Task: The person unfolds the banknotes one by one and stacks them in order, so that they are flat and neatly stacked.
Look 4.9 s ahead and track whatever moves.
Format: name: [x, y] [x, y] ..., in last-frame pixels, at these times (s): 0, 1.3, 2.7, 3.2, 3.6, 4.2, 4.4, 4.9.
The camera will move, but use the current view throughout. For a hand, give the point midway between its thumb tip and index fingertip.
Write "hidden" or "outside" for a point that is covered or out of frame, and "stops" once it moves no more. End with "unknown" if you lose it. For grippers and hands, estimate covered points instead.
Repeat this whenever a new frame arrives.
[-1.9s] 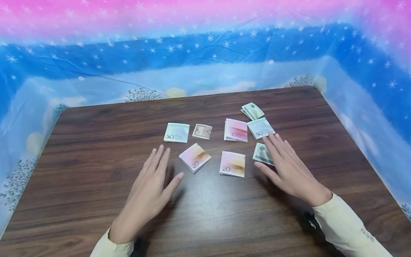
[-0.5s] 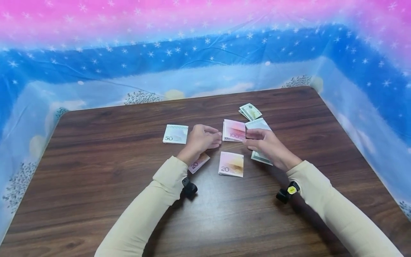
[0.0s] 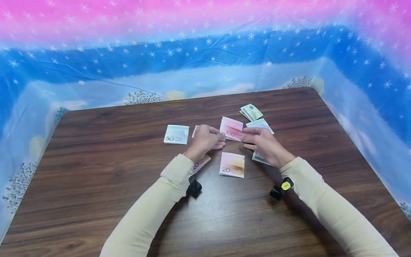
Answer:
pink 100 banknote: [232, 128] [231, 128] [227, 140] [213, 164] [211, 171] stops
left hand: [219, 135] [219, 136] [195, 158] [193, 166] [195, 171] [199, 172] [203, 170] [206, 170]
right hand: [237, 134] [239, 128] [234, 141] [222, 162] [219, 168] [211, 171] [209, 173] [204, 177]

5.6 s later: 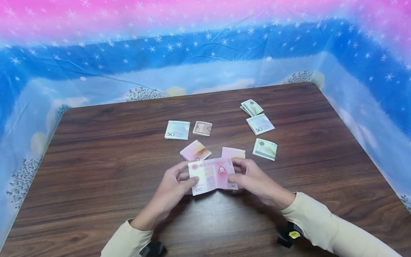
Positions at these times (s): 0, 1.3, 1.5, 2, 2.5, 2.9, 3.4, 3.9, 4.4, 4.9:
pink 100 banknote: [213, 176] [213, 188] stops
left hand: [196, 169] [191, 182] [190, 181] [190, 179] [189, 176] [183, 170] stops
right hand: [220, 171] [230, 181] [230, 179] [229, 174] [231, 170] [246, 146] [260, 127] [260, 128] [261, 129] [266, 120]

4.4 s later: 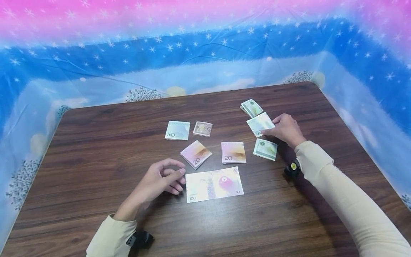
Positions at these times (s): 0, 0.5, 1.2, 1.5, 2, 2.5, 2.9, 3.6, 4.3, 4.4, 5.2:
green 50 banknote: [261, 124] [263, 121] [243, 133] [227, 145] [212, 158] [210, 160] [210, 160] [209, 160] [209, 167] [212, 167] [211, 170]
left hand: [182, 168] [183, 169] [194, 165] [199, 163] [200, 161] [201, 162] [203, 158] [206, 157] [196, 162] [194, 163] [189, 170]
right hand: [261, 129] [266, 120] [249, 134] [234, 147] [221, 158] [218, 161] [213, 161] [207, 165] [217, 166] [217, 166] [226, 165]

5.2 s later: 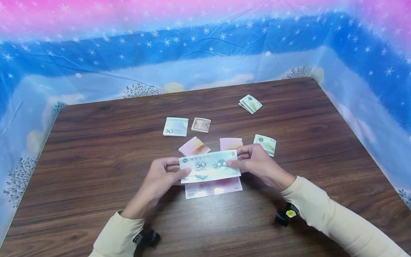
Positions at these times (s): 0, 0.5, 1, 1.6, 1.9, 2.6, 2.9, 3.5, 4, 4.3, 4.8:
green 50 banknote: [209, 166] [212, 178] [213, 181] stops
green 50 banknote: [175, 126] [175, 126] [175, 126] [175, 126] [175, 126] [175, 126] [177, 127] [177, 127] [179, 126] [182, 128] [185, 127]
left hand: [187, 166] [186, 180] [187, 184] [186, 185] [185, 186] [168, 139] [170, 135] [170, 136] [173, 136] [175, 136] [170, 129]
right hand: [224, 161] [229, 171] [229, 175] [228, 171] [228, 172] [209, 143] [196, 132] [188, 128] [188, 125] [185, 125] [192, 126]

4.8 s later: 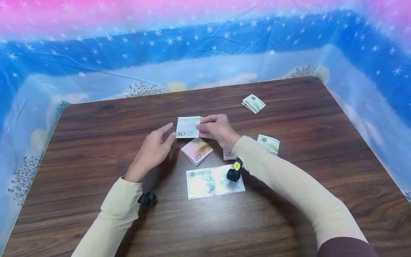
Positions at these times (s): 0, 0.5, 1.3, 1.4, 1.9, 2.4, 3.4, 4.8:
green 50 banknote: [188, 127] [190, 140] [205, 155] [206, 155] [208, 155] [205, 160] [213, 162] [215, 181]
left hand: [172, 128] [176, 140] [192, 152] [195, 152] [203, 153] [201, 156] [191, 161] [191, 176]
right hand: [194, 125] [199, 136] [208, 151] [208, 153] [204, 159] [205, 161] [223, 158] [230, 172]

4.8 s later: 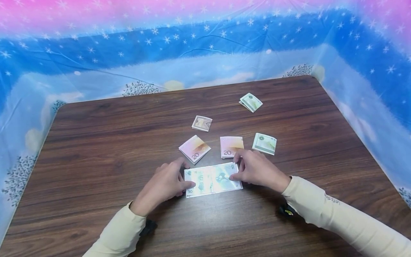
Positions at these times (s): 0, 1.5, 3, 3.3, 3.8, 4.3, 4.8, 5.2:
pink-brown 20 banknote: [232, 146] [232, 147] [220, 154] [214, 159] [213, 156] stops
left hand: [189, 175] [189, 166] [199, 155] [198, 157] [198, 154] [202, 150] [205, 151] [199, 152]
right hand: [228, 170] [233, 144] [224, 144] [220, 148] [216, 151] [208, 154] [205, 157] [214, 154]

